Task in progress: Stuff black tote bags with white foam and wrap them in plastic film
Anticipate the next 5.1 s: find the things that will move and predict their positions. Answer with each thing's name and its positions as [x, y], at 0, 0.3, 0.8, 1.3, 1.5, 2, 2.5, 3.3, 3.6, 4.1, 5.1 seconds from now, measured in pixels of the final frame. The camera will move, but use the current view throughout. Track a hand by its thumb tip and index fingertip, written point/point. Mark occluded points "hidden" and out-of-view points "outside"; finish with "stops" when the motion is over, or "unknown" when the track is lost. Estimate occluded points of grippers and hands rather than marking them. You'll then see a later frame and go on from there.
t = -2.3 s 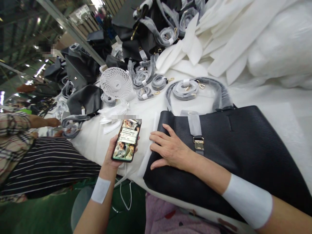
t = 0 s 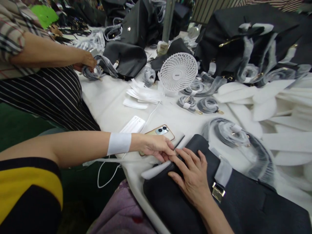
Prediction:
translucent plastic film strip: [117, 160] [162, 166] [124, 164] [122, 169] [121, 172] [121, 172] hidden hidden hidden hidden hidden
left hand: [173, 157]/[173, 155] [162, 162]/[164, 168] [155, 150]/[150, 154] [166, 155]/[174, 149] [183, 191]/[193, 169] [200, 224]/[211, 196] outside outside outside outside outside
right hand: [169, 169]/[169, 156] [169, 166]/[169, 157] [169, 165]/[167, 156] [168, 168]/[166, 155] [168, 169]/[165, 152] [199, 226]/[208, 205] outside unknown

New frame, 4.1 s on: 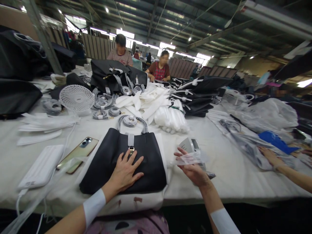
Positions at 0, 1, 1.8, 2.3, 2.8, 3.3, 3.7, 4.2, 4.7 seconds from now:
translucent plastic film strip: [191, 158] [204, 172] [174, 143] [150, 146] [140, 148] [140, 157] [138, 158] [136, 158] [137, 160]
left hand: [141, 171]/[144, 157] [142, 171]/[144, 157] [142, 171]/[143, 156] [142, 171]/[142, 157] [139, 168]/[141, 161] [114, 161]/[118, 155] [112, 152]/[104, 142] [105, 155]/[107, 147] [88, 151]/[89, 158]
right hand: [185, 165]/[179, 149] [177, 163]/[181, 161] [186, 138]/[191, 152] unknown

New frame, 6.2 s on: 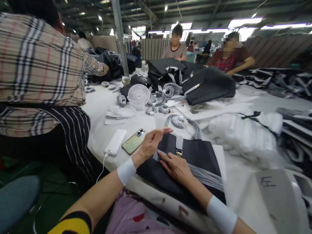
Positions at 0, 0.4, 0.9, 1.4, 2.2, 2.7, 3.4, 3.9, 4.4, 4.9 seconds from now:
translucent plastic film strip: [193, 171] [193, 169] [193, 170] [184, 165] [166, 161] [165, 161] [171, 164] stops
left hand: [162, 131]/[170, 130] [182, 146]/[190, 150] [169, 143]/[176, 142] [185, 165]/[191, 160] [188, 173]/[195, 164] [186, 178]/[196, 170] [193, 186]/[200, 177] [199, 192]/[207, 180] [203, 199]/[210, 185] [199, 197]/[210, 186]
right hand: [162, 161]/[160, 154] [165, 163]/[164, 159] [169, 157]/[167, 159] unknown

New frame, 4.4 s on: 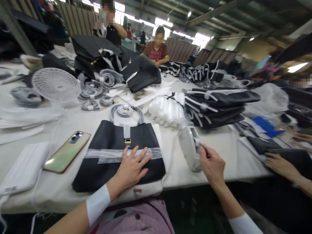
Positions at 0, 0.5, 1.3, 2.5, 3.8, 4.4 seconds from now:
piece of clear tape: hidden [207, 161] [221, 180] [215, 195] [150, 150] [155, 152]
right hand: [199, 149]/[197, 145] [207, 156]/[204, 159] [220, 176]/[220, 178] [215, 191]/[215, 196] [149, 150]/[157, 153] [154, 150]/[165, 151]

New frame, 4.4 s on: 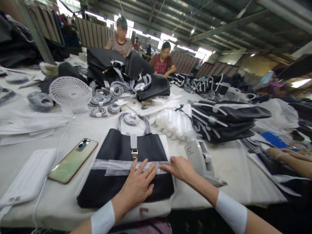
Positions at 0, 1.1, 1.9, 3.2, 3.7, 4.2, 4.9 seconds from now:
black tote bag with gold clasp: [128, 168] [128, 168] [139, 170] [157, 149] [172, 178] [166, 191] [164, 195]
translucent plastic film strip: [127, 167] [128, 167] [140, 164] [179, 155] hidden hidden hidden
coiled plastic-wrapped shoulder strap: [132, 120] [132, 120] [132, 120] [126, 125] [112, 135] [108, 157] [107, 154]
thin white foam sheet: [165, 147] [165, 147] [165, 147] [122, 155] [127, 192] [133, 233] [133, 233]
left hand: [153, 184]/[159, 169] [152, 184]/[153, 164] [114, 169]/[112, 161] [127, 108]/[130, 107] [122, 118]/[118, 123] [109, 156]/[104, 155] [107, 156]/[104, 153]
right hand: [160, 164]/[171, 166] [170, 162]/[165, 168] [162, 197]/[161, 179] unknown

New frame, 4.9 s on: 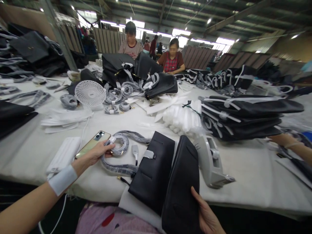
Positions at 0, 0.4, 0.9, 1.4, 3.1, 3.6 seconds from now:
black tote bag with gold clasp: [167, 182] [168, 179] [166, 176] [166, 175] [153, 169] [152, 166]
coiled plastic-wrapped shoulder strap: [118, 144] [119, 143] [121, 141] [119, 137] [108, 98] [109, 90]
thin white foam sheet: [139, 209] [139, 209] [139, 209] [139, 209] [104, 161] [102, 166]
left hand: [118, 144]/[116, 143] [117, 143]/[115, 143] [120, 139]/[117, 139] [119, 136]/[116, 135] [106, 87]/[105, 88] [102, 79]/[102, 78]
right hand: [189, 186]/[180, 185] [188, 182]/[185, 179] [186, 181]/[181, 180] [186, 185]/[184, 179] [192, 197]/[181, 182] [186, 192]/[176, 184]

